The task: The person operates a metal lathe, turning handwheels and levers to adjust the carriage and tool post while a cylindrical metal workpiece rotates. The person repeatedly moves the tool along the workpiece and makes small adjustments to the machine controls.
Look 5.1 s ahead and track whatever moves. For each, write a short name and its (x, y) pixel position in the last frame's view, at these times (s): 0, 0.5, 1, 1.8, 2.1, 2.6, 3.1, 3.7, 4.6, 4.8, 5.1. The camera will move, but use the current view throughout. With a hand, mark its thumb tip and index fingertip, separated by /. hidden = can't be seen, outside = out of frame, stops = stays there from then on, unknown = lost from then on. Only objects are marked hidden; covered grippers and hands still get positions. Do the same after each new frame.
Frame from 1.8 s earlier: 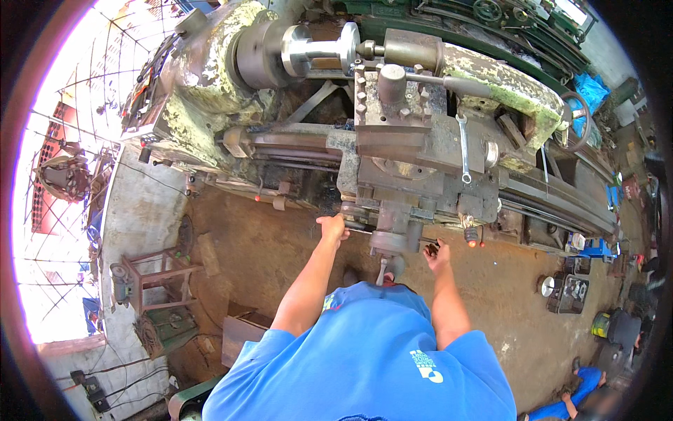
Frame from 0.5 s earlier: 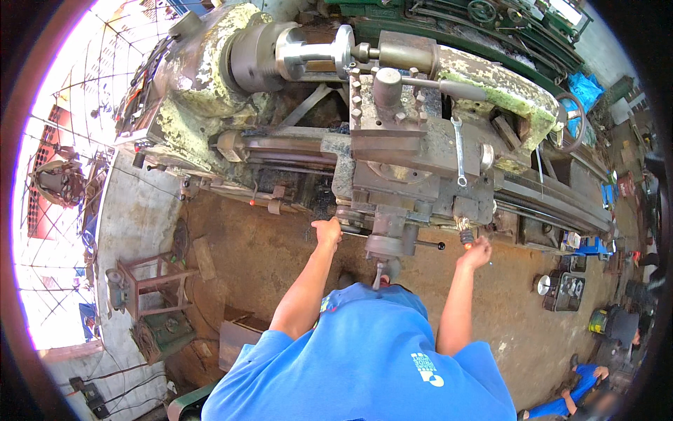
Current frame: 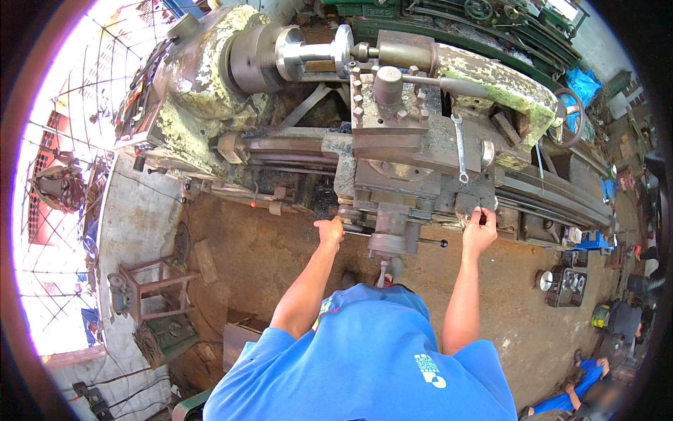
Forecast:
left hand: (336, 216)/(327, 221) (338, 217)/(317, 223) (337, 217)/(316, 224) (335, 216)/(324, 221) (336, 216)/(324, 222) (333, 218)/(323, 222) (327, 218)/(327, 224) (351, 223)/(347, 225) (334, 218)/(335, 224) stops
right hand: (479, 209)/(480, 210) (477, 207)/(479, 209) (477, 207)/(479, 209) (477, 207)/(479, 209) (476, 208)/(478, 210) (474, 209)/(475, 211) (452, 221)/(455, 220) (378, 244)/(417, 233) (382, 244)/(412, 233) (389, 245)/(405, 233) (398, 247)/(405, 233)

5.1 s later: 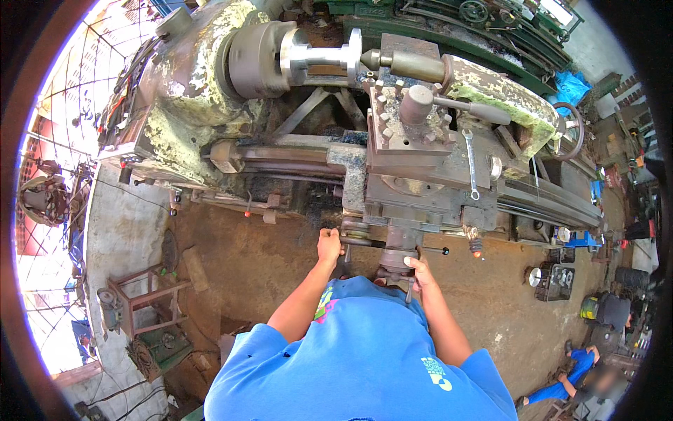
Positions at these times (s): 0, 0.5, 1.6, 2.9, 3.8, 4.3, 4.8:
lathe carriage with tool post: (413, 184) (410, 184) (396, 186) (408, 178) stops
left hand: (335, 229)/(335, 234) (338, 229)/(326, 233) (330, 232)/(332, 238) (360, 237)/(318, 231) (356, 238)/(316, 231) unknown
right hand: (406, 260)/(409, 243) (413, 255)/(410, 243) (437, 247)/(432, 251) (474, 217)/(478, 216) stops

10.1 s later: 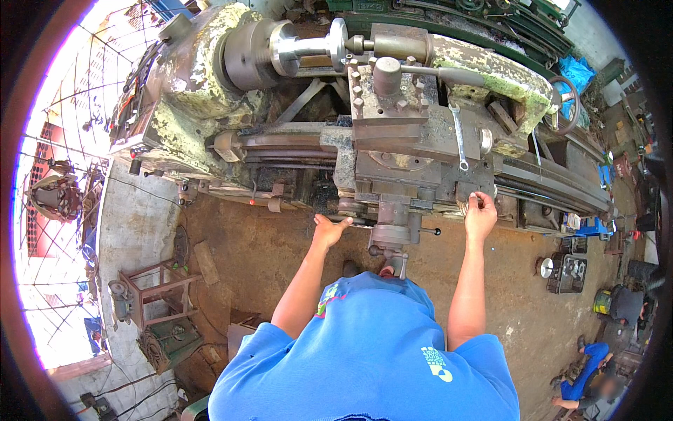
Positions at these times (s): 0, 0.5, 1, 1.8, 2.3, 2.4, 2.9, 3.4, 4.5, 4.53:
carriage handwheel: (346, 223) (346, 224) (346, 223) (327, 215) (336, 220) (340, 222) stops
lathe carriage with tool post: (401, 160) (401, 160) (401, 159) (375, 149) (383, 151) (391, 160) (403, 160) stops
left hand: (352, 220)/(314, 216) (350, 220)/(314, 216) (349, 219)/(315, 216) (330, 210)/(323, 210) (336, 215)/(329, 214) (339, 217)/(322, 214) (342, 212)/(316, 221) (334, 210)/(326, 217) stops
right hand: (473, 194)/(476, 194) (474, 194)/(476, 194) (474, 194)/(476, 194) (464, 192)/(466, 192) (466, 195)/(470, 193) (464, 202)/(469, 199) (434, 226)/(429, 230) (444, 225)/(436, 229) (449, 227)/(441, 232) (449, 227)/(442, 231)

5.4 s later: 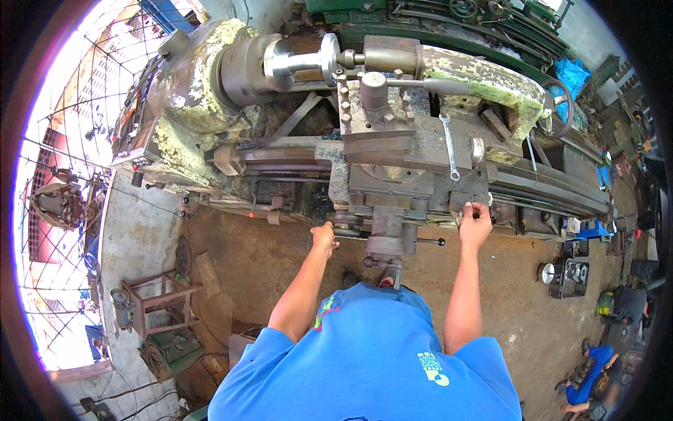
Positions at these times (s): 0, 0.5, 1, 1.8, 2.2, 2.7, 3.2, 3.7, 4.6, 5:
lathe carriage with tool post: (393, 172) (394, 171) (394, 171) (393, 172) (393, 173) (392, 172) (376, 172) (376, 176) (401, 177) (405, 179)
left hand: (330, 222)/(327, 228) (329, 222)/(329, 228) (329, 222)/(331, 229) (328, 223)/(330, 229) (327, 223)/(330, 230) (328, 224)/(330, 229) (319, 223)/(321, 227) (322, 221)/(323, 224) (350, 227)/(344, 229) (325, 226)/(328, 229)
right hand: (469, 204)/(472, 205) (469, 204)/(472, 206) (469, 204)/(472, 207) (470, 203)/(472, 206) (470, 204)/(472, 207) (469, 204)/(471, 207) (463, 204)/(466, 207) (463, 207)/(466, 208) (374, 251)/(412, 231) (375, 248)/(412, 229)

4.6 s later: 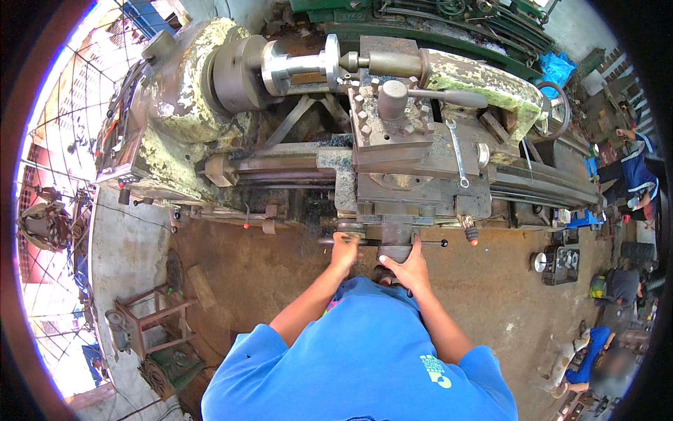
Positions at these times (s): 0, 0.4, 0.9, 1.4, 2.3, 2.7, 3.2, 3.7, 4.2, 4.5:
carriage handwheel: (348, 241) (349, 242) (350, 242) (351, 241) (337, 242) (330, 242) (330, 239) (335, 237) stops
lathe carriage with tool post: (402, 181) (404, 182) (405, 182) (400, 183) (378, 179) (369, 178) (371, 177) (378, 171) (372, 166) (377, 162)
feed lever with black ball knob: (442, 243) (442, 243) (442, 243) (442, 243) (429, 244) (422, 243) (443, 245) (443, 245) hidden hidden
left hand: (353, 235)/(346, 236) (325, 234)/(328, 236) (329, 233)/(332, 236) (342, 233)/(327, 239) (329, 232)/(328, 237) (325, 231)/(327, 237) (322, 229)/(325, 234) (335, 229)/(323, 236) (345, 230)/(311, 230) (345, 229)/(318, 230)
right hand: (383, 259)/(418, 235) (385, 256)/(418, 234) (401, 256)/(407, 238) (421, 251)/(402, 245) (433, 240)/(431, 248) (428, 239)/(429, 244) (465, 210)/(466, 211) (456, 205)/(461, 208) stops

